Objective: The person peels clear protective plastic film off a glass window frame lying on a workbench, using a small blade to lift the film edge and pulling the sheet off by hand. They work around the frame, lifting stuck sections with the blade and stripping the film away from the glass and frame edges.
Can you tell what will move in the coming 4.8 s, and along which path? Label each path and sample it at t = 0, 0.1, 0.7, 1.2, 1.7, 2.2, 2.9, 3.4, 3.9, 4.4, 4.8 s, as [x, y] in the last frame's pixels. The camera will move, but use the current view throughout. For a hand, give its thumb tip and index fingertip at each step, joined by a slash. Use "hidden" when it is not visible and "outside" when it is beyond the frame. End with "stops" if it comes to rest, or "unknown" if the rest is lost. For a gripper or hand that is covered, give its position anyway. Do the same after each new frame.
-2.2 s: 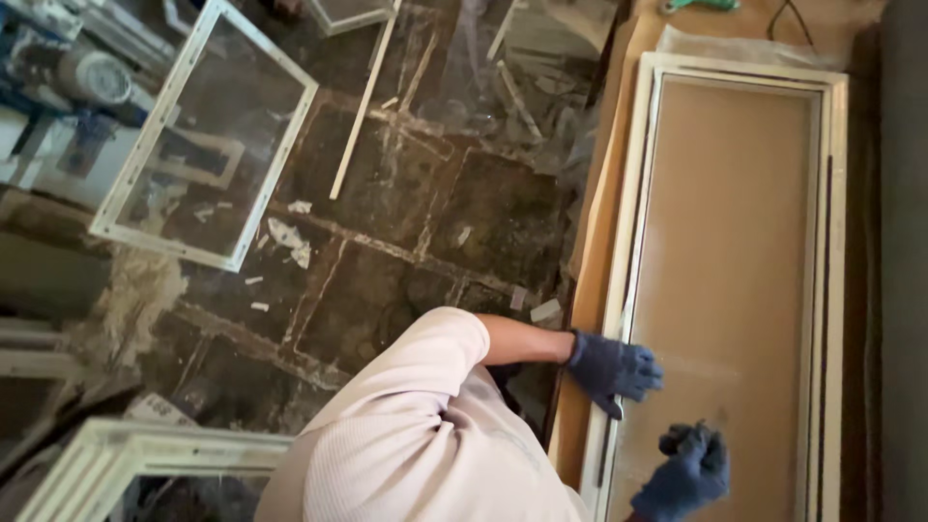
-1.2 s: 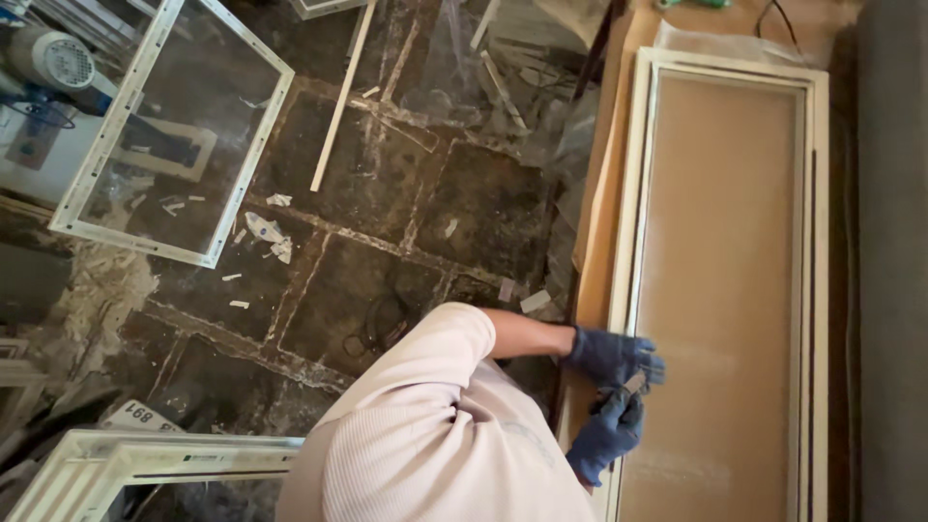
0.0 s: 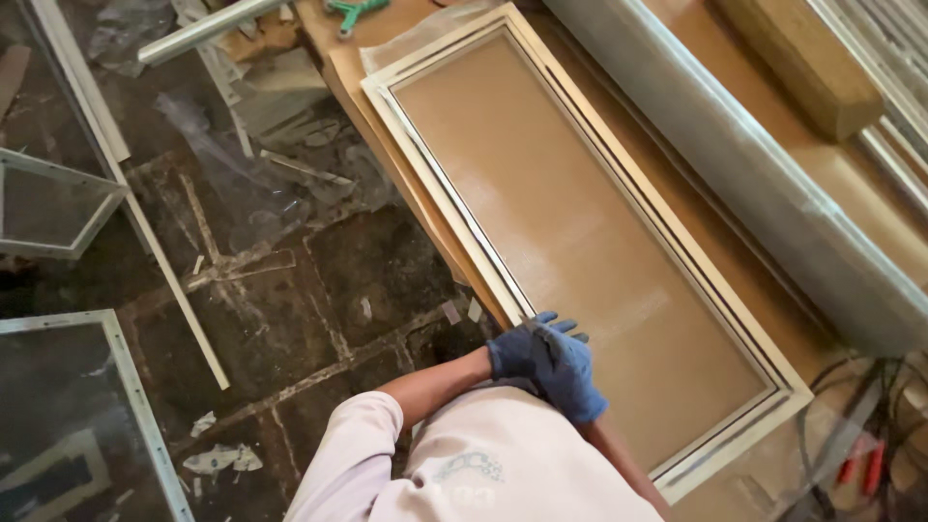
small utility blade with taped end: [531, 326] [537, 320] [580, 301] [461, 105] [404, 12] [405, 34] stops
left hand: [563, 374]/[586, 347] [568, 354]/[584, 336] [480, 242]/[466, 233] [398, 20]/[385, 37] [387, 2]/[378, 5] [381, 22]/[379, 30] [389, 30]/[383, 33] [389, 31]/[382, 33] [389, 26]/[383, 30] stops
right hand: [536, 343]/[536, 331] [542, 338]/[543, 326] [587, 311]/[580, 323] [468, 111]/[462, 117] [407, 10]/[409, 16] [409, 35]/[412, 42] [410, 37]/[412, 45] [413, 39]/[416, 47] [413, 39]/[416, 45] stops

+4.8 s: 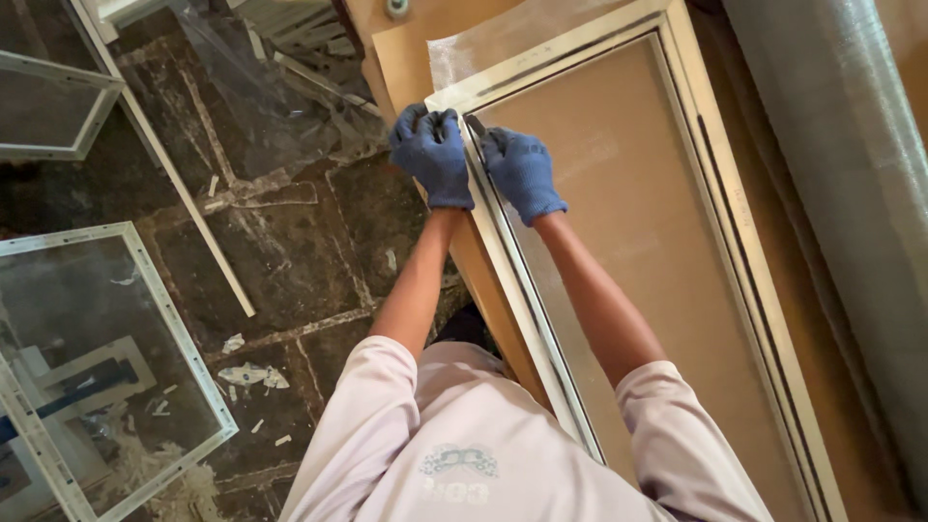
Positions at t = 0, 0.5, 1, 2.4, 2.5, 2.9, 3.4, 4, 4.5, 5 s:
small utility blade with taped end: [477, 128] [489, 133] [534, 287] [519, 359] [518, 359] [514, 377] [485, 370] [545, 282] stops
left hand: [449, 114]/[439, 118] [440, 112]/[431, 122] [429, 205]/[425, 200] [508, 408]/[486, 397] [506, 403]/[483, 390] [490, 369]/[471, 352] [437, 356]/[423, 343] [523, 293]/[527, 283] [547, 377]/[540, 368] [534, 365]/[527, 358]
right hand: [486, 136]/[488, 135] [503, 153]/[490, 164] [551, 320]/[529, 323] [547, 393]/[512, 395] [546, 391]/[509, 392] [545, 400]/[488, 396] [516, 397]/[521, 340] [578, 332]/[561, 299] [572, 406]/[553, 362] [562, 410]/[537, 353]

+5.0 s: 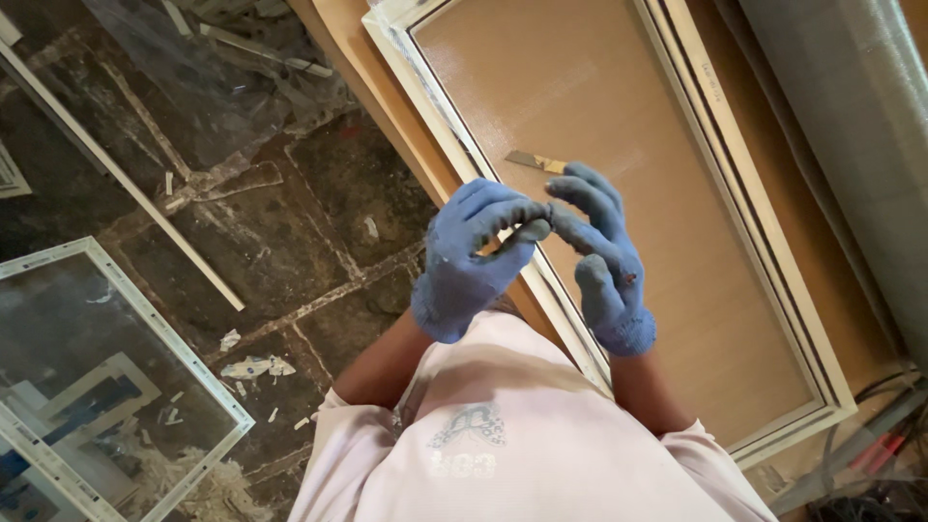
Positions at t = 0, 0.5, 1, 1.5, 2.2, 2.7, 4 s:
small utility blade with taped end: [536, 162] [536, 162] [536, 162] [536, 162] [536, 162] [527, 145] [438, 12]
left hand: [544, 224]/[535, 213] [532, 250]/[532, 221] [530, 269]/[525, 246] [543, 269]/[525, 251] [545, 236]/[535, 224] [430, 162]/[428, 160] [407, 2]/[399, 11]
right hand: [583, 259]/[545, 211] [543, 279]/[542, 227] [549, 298]/[534, 251] [602, 264]/[578, 274] [630, 245]/[571, 248] [540, 159]/[543, 128] [445, 23]/[450, 28]

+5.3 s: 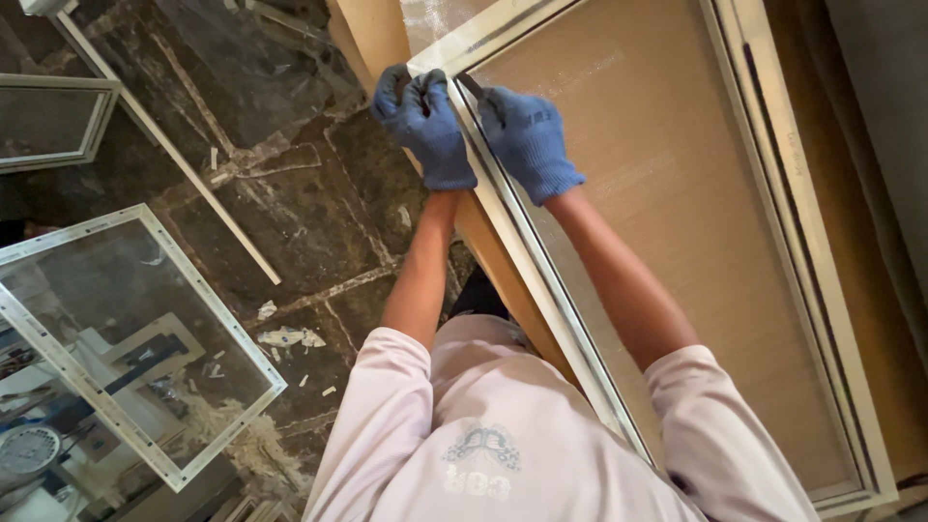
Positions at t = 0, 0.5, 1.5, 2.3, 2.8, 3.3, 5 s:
small utility blade with taped end: [473, 88] [467, 96] [471, 98] [467, 97] [471, 103] [487, 141] [575, 350]
left hand: [435, 76]/[432, 79] [442, 91]/[433, 98] [439, 97]/[433, 97] [438, 99]/[432, 96] [437, 100]/[429, 99] [435, 109]/[429, 111] [526, 296]/[499, 292]
right hand: [482, 103]/[484, 103] [482, 110]/[486, 77] [483, 110]/[487, 103] [478, 115]/[481, 106] [489, 119]/[490, 117] [506, 156]/[502, 157] [586, 357]/[582, 354]

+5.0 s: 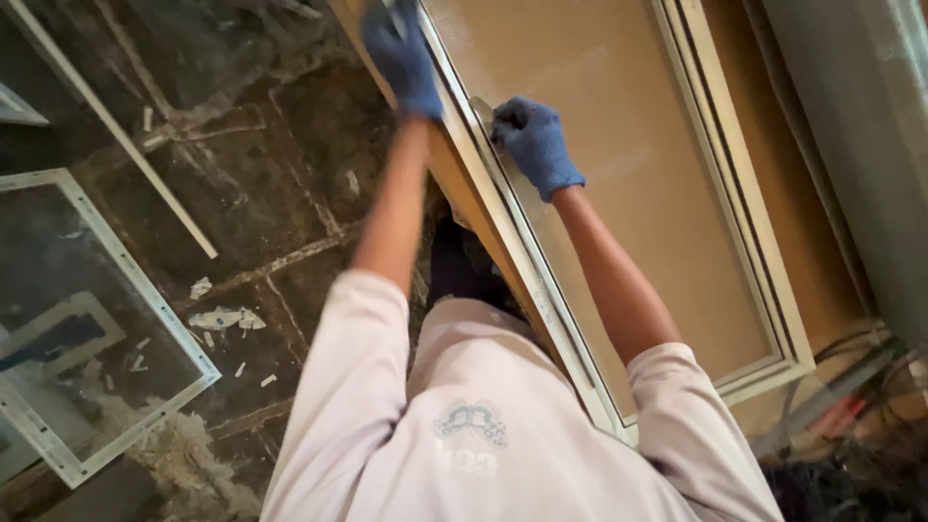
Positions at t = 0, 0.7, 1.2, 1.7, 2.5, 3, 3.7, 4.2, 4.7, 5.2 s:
small utility blade with taped end: [484, 113] [518, 169] [534, 212] [540, 254] [577, 315] [604, 380] [629, 435] [637, 452] [655, 492] [662, 508]
left hand: outside [481, 114]/[478, 109] unknown
right hand: [496, 119]/[492, 117] [526, 170]/[523, 169] [547, 221]/[545, 219] [554, 264]/[552, 261] [586, 320]/[586, 319] [615, 389]/[615, 387] [643, 450]/[641, 443] [647, 467]/[646, 458] [665, 511]/[665, 506] outside/[670, 520]

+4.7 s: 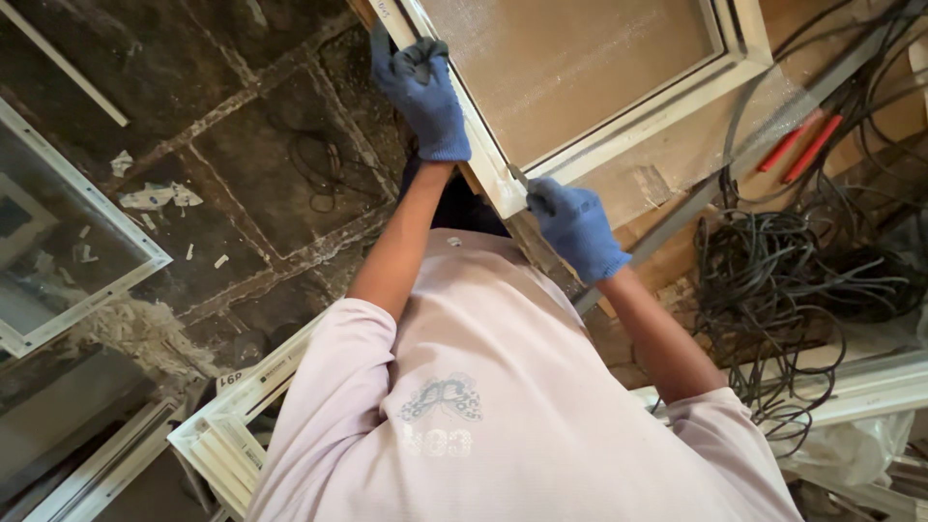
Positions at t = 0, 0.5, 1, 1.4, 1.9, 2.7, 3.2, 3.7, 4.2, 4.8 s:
small utility blade with taped end: [519, 175] [529, 196] [559, 176] [544, 144] [539, 112] outside outside outside outside outside
left hand: [435, 31]/[425, 26] [431, 35]/[415, 20] [459, 78]/[437, 99] [484, 137]/[478, 155] [432, 32]/[413, 58] outside outside outside outside outside
right hand: [533, 199]/[532, 192] [544, 218]/[540, 210] [570, 199]/[574, 180] [550, 166]/[566, 140] [543, 140]/[550, 116] outside outside outside outside outside

